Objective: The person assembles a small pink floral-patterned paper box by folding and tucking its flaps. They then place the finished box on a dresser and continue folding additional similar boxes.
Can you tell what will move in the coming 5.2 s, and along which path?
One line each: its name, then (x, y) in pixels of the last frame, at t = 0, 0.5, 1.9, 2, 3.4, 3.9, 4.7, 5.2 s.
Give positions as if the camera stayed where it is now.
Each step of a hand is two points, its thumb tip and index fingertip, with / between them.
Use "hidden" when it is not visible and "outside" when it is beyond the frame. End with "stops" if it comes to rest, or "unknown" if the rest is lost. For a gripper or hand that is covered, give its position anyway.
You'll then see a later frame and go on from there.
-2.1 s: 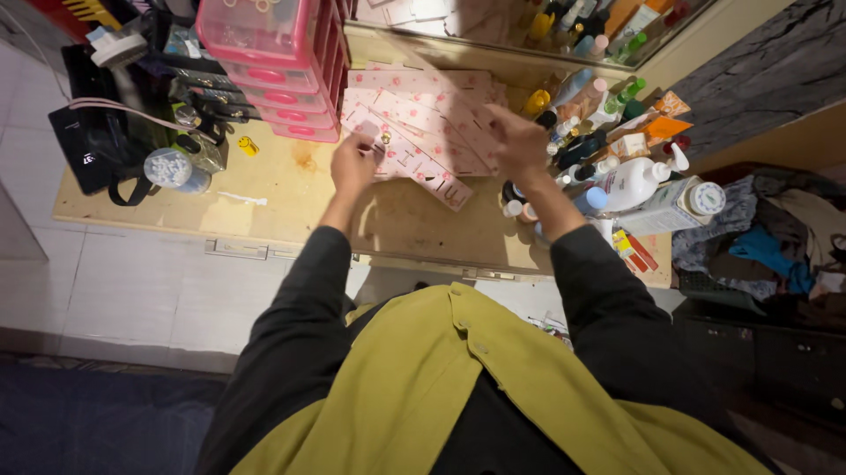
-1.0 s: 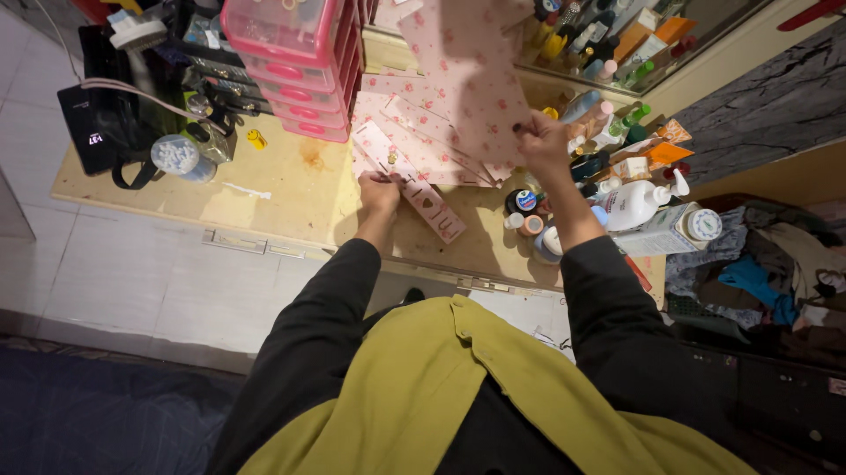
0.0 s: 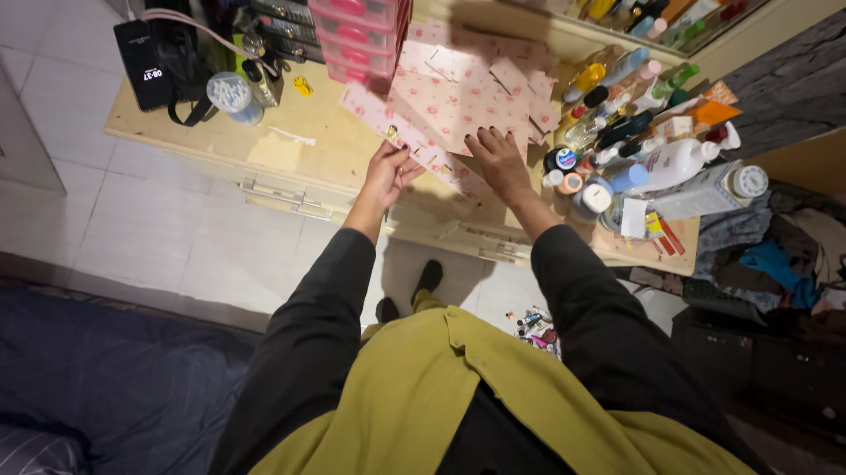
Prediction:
pink drawer front strip with gold knob: (414, 142) (408, 151) (433, 141) (433, 140) (433, 131) (422, 147) (397, 158) (390, 156)
large pink floral base panel: (456, 112) (457, 126) (465, 105) (465, 104) (463, 102) (462, 98) (436, 99) (431, 93)
left hand: (404, 151)/(406, 141) (396, 155)/(398, 146) (422, 147)/(426, 137) (422, 145)/(426, 136) (420, 139)/(424, 124) (411, 140)/(415, 128) (373, 140)/(393, 134) (369, 147)/(390, 125)
right hand: (480, 155)/(469, 139) (506, 152)/(520, 136) (517, 154)/(514, 142) (517, 155)/(514, 142) (517, 151)/(513, 140) (506, 156)/(524, 136) (482, 163)/(496, 145) (482, 160)/(495, 137)

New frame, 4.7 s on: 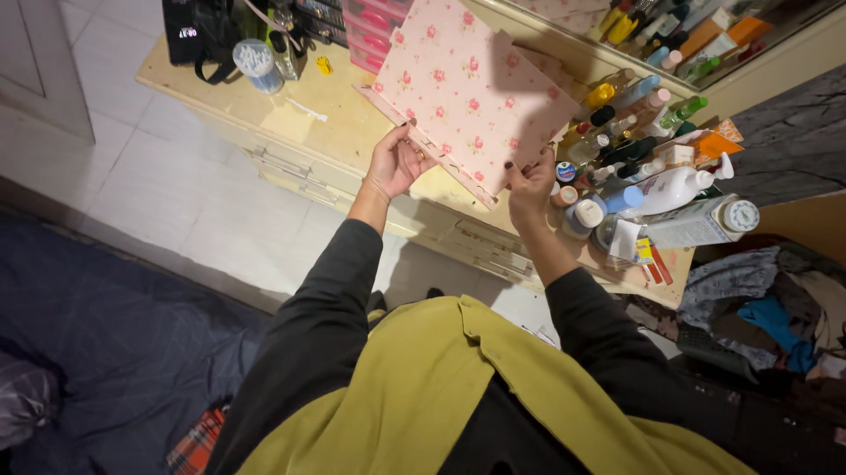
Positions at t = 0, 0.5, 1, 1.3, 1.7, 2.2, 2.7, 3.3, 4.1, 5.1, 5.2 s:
pink drawer front strip with gold knob: (426, 145) (419, 142) (410, 141) (411, 135) (422, 136) (432, 133) (429, 112) (426, 107) (426, 85) (368, 58) (366, 59)
large pink floral base panel: (473, 92) (470, 85) (456, 85) (454, 88) (463, 93) (457, 114) (428, 125) (424, 124) (417, 118) (424, 120) (424, 124)
left hand: (405, 124)/(425, 121) (401, 130)/(424, 112) (393, 133)/(413, 115) (392, 122)/(407, 116) (399, 113)/(414, 112) (414, 110)/(422, 124) (397, 110)/(351, 69) (365, 91)/(354, 74) (379, 80)/(374, 68) (375, 71)/(369, 67) (375, 72)/(367, 68)
right hand: (509, 163)/(525, 147) (509, 160)/(526, 139) (502, 154)/(521, 132) (505, 155)/(515, 131) (510, 154)/(516, 129) (508, 165)/(498, 151) (503, 156)/(487, 149) (494, 144)/(486, 147) outside (390, 85)/(384, 79) (390, 89)/(384, 84)

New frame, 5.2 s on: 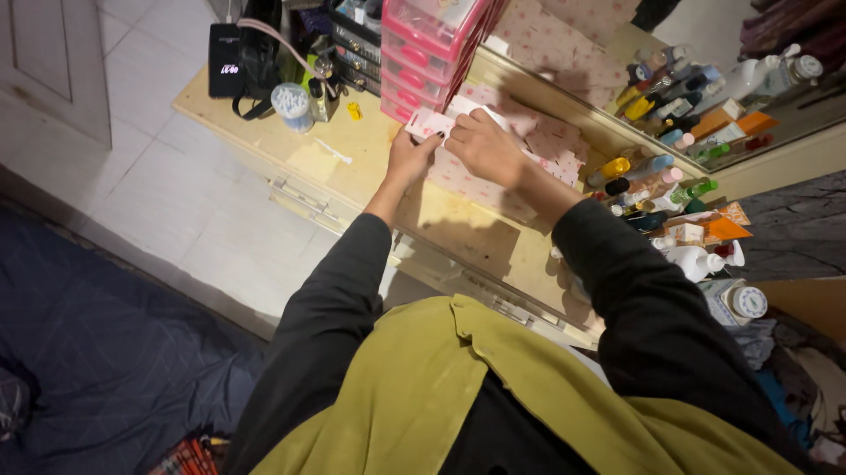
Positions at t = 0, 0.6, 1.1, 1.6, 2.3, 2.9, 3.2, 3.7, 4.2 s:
pink drawer front strip with gold knob: (436, 125) (435, 126) (448, 128) (488, 153) (472, 178) (420, 240) (409, 253) (409, 243) (457, 211)
large pink floral base panel: (478, 186) (477, 188) (472, 184) (484, 184) (477, 168) (455, 221) (444, 230) (459, 222) (508, 213)
short pink floral side panel: hidden hidden hidden hidden hidden (565, 172) (558, 161) (560, 174) (563, 133)
left hand: (439, 136)/(431, 131) (438, 135)/(430, 131) (437, 136)/(428, 131) (439, 138)/(431, 130) (436, 157)/(398, 146) (414, 213)/(398, 208) (397, 229)/(380, 218) (400, 217)/(392, 193) (462, 190)/(463, 160)
right hand: (460, 155)/(455, 150) (465, 165)/(458, 156) (467, 161)/(457, 151) (522, 155)/(524, 154) (512, 199)/(508, 188) (522, 199)/(519, 194) (559, 182)/(565, 161) (565, 177)/(570, 163) (576, 139)/(575, 132)

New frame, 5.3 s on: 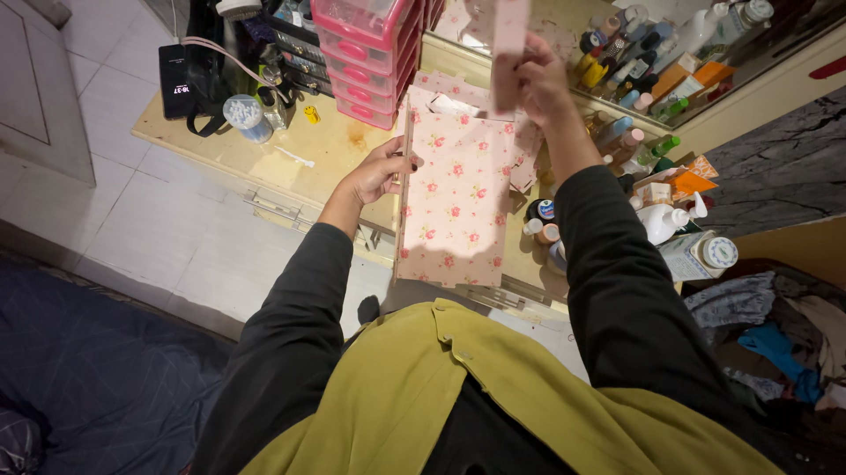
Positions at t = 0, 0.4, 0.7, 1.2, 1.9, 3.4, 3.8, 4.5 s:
short pink floral side panel: (509, 50) (505, 55) (497, 68) (499, 87) (477, 111) (460, 105) (462, 103) (462, 96)
right hand: (515, 71)/(511, 42) (506, 64)/(504, 58) (510, 71)/(502, 71) (519, 81)/(525, 63) (516, 92)/(513, 90) (508, 114)/(510, 104) (512, 104)/(508, 98) (511, 97)/(507, 90)

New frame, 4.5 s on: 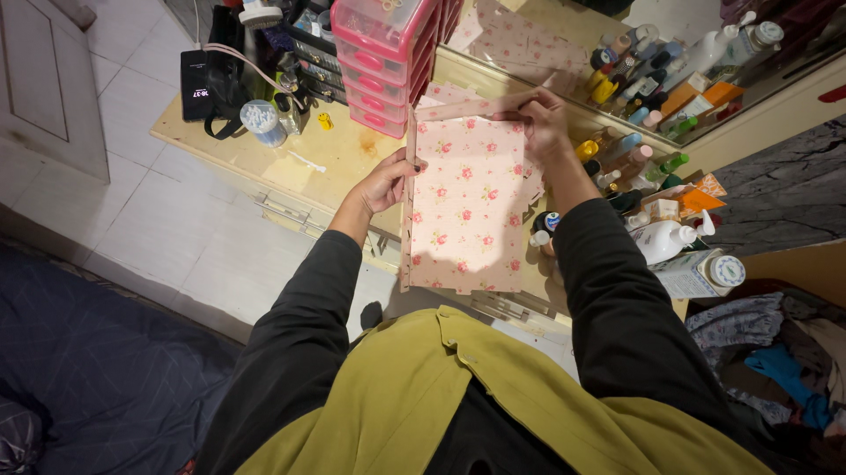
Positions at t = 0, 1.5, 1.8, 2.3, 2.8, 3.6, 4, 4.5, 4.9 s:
pink drawer front strip with gold knob: (408, 199) (411, 199) (413, 202) (395, 207) (369, 208) (363, 199) (386, 192) (397, 195) (407, 197)
large pink floral base panel: (468, 205) (471, 201) (465, 205) (447, 203) (417, 195) (404, 190) (418, 196) (427, 196) (431, 197)
short pink floral side panel: (476, 107) (462, 108) (460, 112) (432, 113) (396, 113) (399, 109) hidden hidden hidden
left hand: (413, 170)/(424, 151) (411, 168)/(401, 123) (413, 167)/(397, 120) (394, 166)/(370, 113) (370, 169)/(340, 115) (379, 160)/(351, 95) (415, 156)/(382, 78) (425, 159)/(399, 90) (432, 162)/(408, 97)
right hand: (524, 109)/(520, 102) (515, 130)/(513, 105) (497, 135)/(501, 110) (474, 130)/(470, 103) (418, 13)/(412, 8) (380, 24)/(379, 21) (388, 92)/(388, 88) (409, 101)/(409, 99) (427, 113)/(429, 105)

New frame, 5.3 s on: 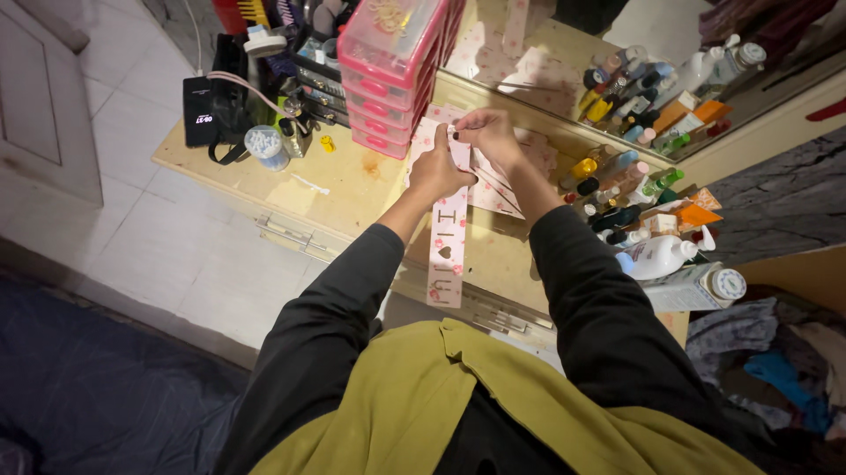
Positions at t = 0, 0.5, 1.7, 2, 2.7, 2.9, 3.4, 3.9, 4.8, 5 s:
pink drawer front strip with gold knob: (448, 220) (459, 220) (458, 223) (434, 223) (386, 209) (385, 193) (383, 183) (379, 187) stops
large pink floral base panel: hidden hidden hidden (458, 229) (433, 195) (430, 175) stops
left hand: (470, 182)/(441, 123) (464, 133)/(457, 132) (453, 137)/(455, 132) (469, 160)/(443, 141) (401, 136)/(388, 129) (400, 134)/(386, 122) (397, 135)/(395, 112) (395, 137)/(391, 115) (396, 136)/(390, 114) (388, 136)/(382, 117)
right hand: (459, 136)/(459, 129) (469, 138)/(471, 130) (470, 140)/(471, 136) (462, 128)/(455, 131) (418, 26)/(411, 28) (424, 25)/(418, 25) (448, 95)/(437, 98) (437, 102)/(430, 101) (457, 98)/(446, 100) (479, 96)/(466, 94)

